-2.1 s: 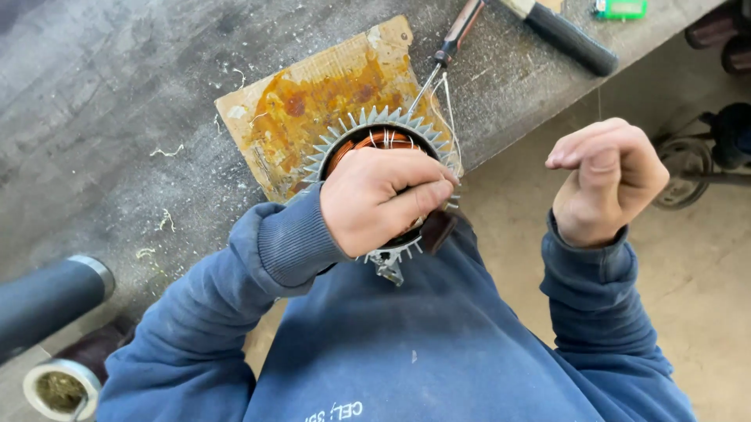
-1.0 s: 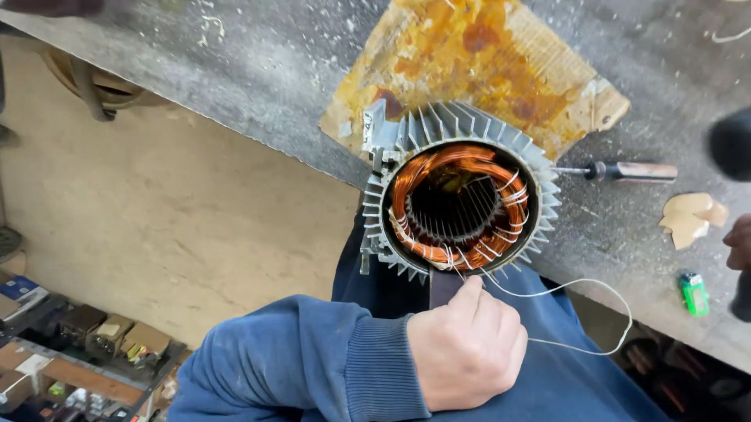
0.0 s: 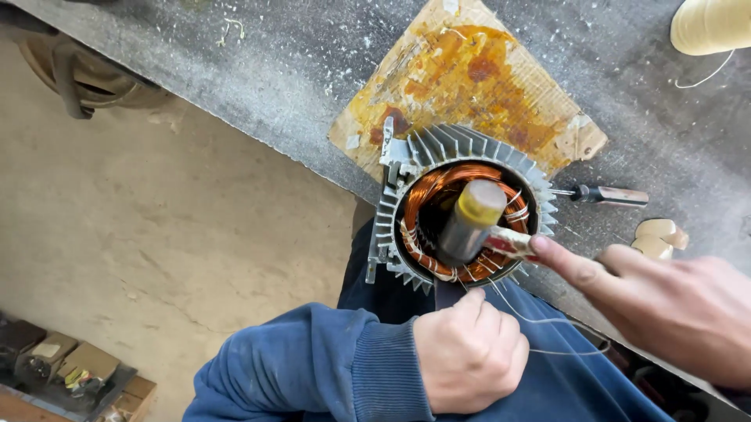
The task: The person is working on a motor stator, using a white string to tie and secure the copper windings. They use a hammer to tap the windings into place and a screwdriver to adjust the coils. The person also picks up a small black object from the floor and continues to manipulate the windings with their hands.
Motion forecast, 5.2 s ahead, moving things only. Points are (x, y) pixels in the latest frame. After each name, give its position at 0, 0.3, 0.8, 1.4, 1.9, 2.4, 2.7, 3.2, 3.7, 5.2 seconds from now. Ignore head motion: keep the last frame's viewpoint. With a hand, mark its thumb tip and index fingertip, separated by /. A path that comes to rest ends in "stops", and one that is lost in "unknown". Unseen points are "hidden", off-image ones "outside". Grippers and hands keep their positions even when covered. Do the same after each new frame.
finned motor stator with copper windings: (465, 211) (463, 208) (461, 208) (467, 209) (462, 218) (472, 219) (486, 235) (524, 248) (518, 223) (501, 224)
white lacing string: (563, 321) (564, 315) (570, 304) (558, 314) (585, 313) (615, 306) (587, 292) (592, 227) (576, 249) (550, 348)
soft-faced hammer with black grip: (505, 240) (512, 245) (534, 222) (522, 255) (564, 218) (672, 225) (647, 238) (712, 281) stops
flat dark brown strip: (448, 295) (448, 295) (448, 295) (448, 295) (448, 295) (448, 295) (447, 302) (446, 314) (622, 413) (581, 228)
left hand: (514, 340)/(496, 345) (511, 341)/(494, 349) (512, 336)/(495, 346) (518, 334)/(500, 342) (515, 334)/(497, 340) (524, 338)/(496, 354) (530, 350)/(487, 351) (522, 291)/(481, 305) (495, 281)/(467, 270) (501, 356)/(477, 328)
right hand: (602, 281)/(550, 237) (615, 277)/(540, 241) (639, 264)/(564, 229) (605, 289)/(576, 234) (619, 277)/(590, 211) (633, 241)/(691, 195) (612, 257)/(651, 228) (448, 322)/(465, 295) outside (489, 392)/(549, 329)

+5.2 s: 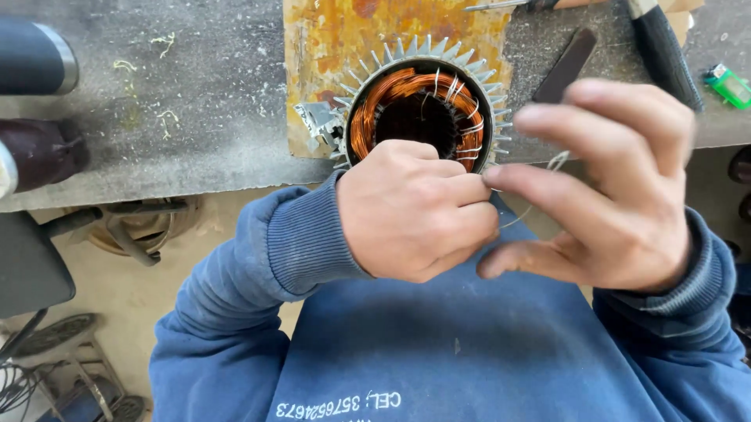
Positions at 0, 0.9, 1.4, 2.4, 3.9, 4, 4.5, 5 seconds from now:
white lacing string: (534, 197) (451, 222) (455, 238) (435, 189) (475, 246) (520, 267) (540, 277) (505, 302)
left hand: (497, 234)/(462, 222) (425, 179)/(420, 177) (422, 223)/(418, 178) (418, 210)/(413, 177) (433, 211)/(424, 181) (434, 209)/(423, 179) (435, 214)/(421, 182) (466, 254)/(467, 241)
right hand: (494, 270)/(522, 180) (499, 330)/(525, 306) (485, 227)/(499, 196) (425, 195)/(454, 149) (572, 278)/(470, 302) outside/(530, 358) (645, 403)/(543, 392) outside/(481, 376)

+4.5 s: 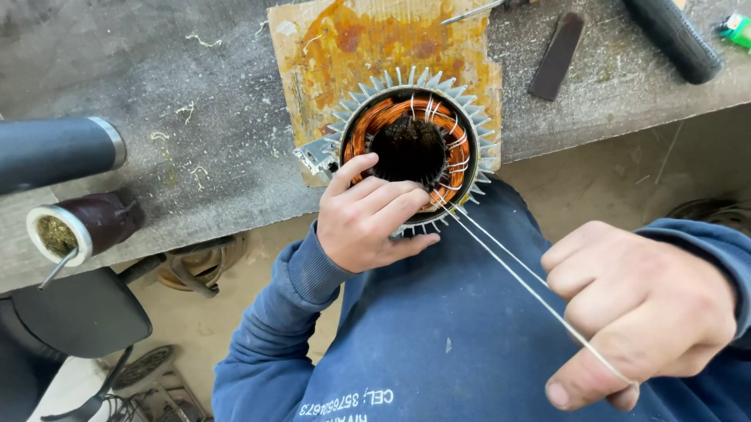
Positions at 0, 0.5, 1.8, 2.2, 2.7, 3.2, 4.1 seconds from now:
finned motor stator with copper windings: (411, 150) (397, 153) (375, 122) (368, 115) (370, 117) (391, 126) (418, 130)
white lacing string: (528, 287) (499, 315) (556, 76) (550, 63) (533, 57) (564, 137) (501, 134)
left hand: (440, 229)/(422, 201) (461, 271)/(466, 255) (464, 168)/(447, 182) (463, 155)/(438, 169) (455, 143)/(431, 166) (474, 187)/(459, 200) (405, 200)/(404, 206)
right hand: (630, 405)/(548, 398) outside/(483, 388) (417, 116)/(375, 62) (405, 139)/(372, 61) (405, 119)/(375, 57) (440, 176)/(416, 129) (438, 189)/(455, 204)

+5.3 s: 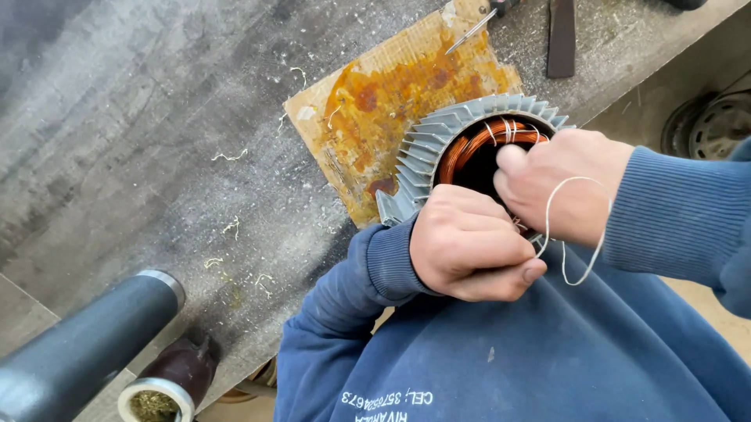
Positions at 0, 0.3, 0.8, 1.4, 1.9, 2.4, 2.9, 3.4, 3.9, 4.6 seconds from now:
finned motor stator with copper windings: (475, 164) (502, 169) (505, 164) (521, 157) (484, 156) (525, 153) (525, 156) (519, 156) (529, 150) (499, 174)
white lacing string: (584, 181) (604, 194) (545, 219) (526, 233) (535, 238) (532, 214) (547, 160) (659, 124) (687, 178) (723, 143)
left hand: (540, 267)/(522, 264) (545, 265)/(526, 261) (542, 260)/(526, 255) (548, 259)/(526, 256) (543, 264)/(524, 261) (564, 236)/(539, 235) (603, 210)/(658, 194) (595, 194)/(605, 204) (592, 177)/(571, 181) (650, 167)/(571, 199)
right hand: (519, 185)/(536, 198) (552, 192)/(573, 185) (525, 200)/(537, 196) (535, 192)/(557, 211) (507, 188)/(513, 199) (526, 206)/(563, 195) (531, 104)/(523, 149) (710, 77)/(636, 128) outside (548, 211)/(526, 191)

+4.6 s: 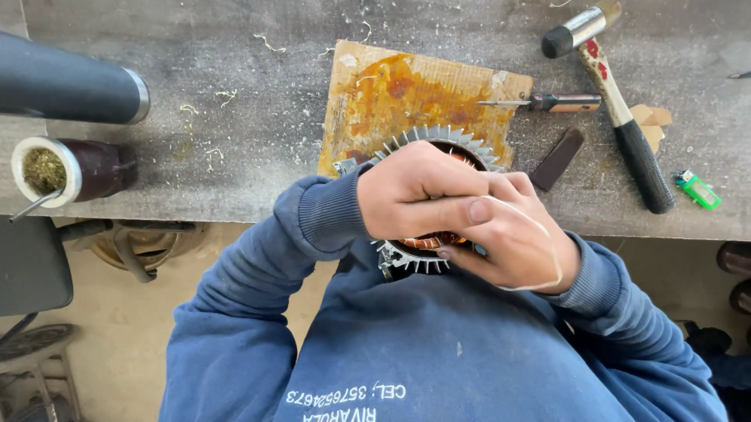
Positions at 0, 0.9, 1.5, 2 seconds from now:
white lacing string: (537, 229) (541, 263) (569, 213) (527, 277)
left hand: (487, 209)/(443, 215) (424, 253)/(427, 204) (457, 243)/(435, 227) (441, 230)/(426, 227)
right hand: (440, 244)/(436, 219) (448, 256)/(448, 249) (446, 248)/(464, 242) (447, 246)/(467, 241)

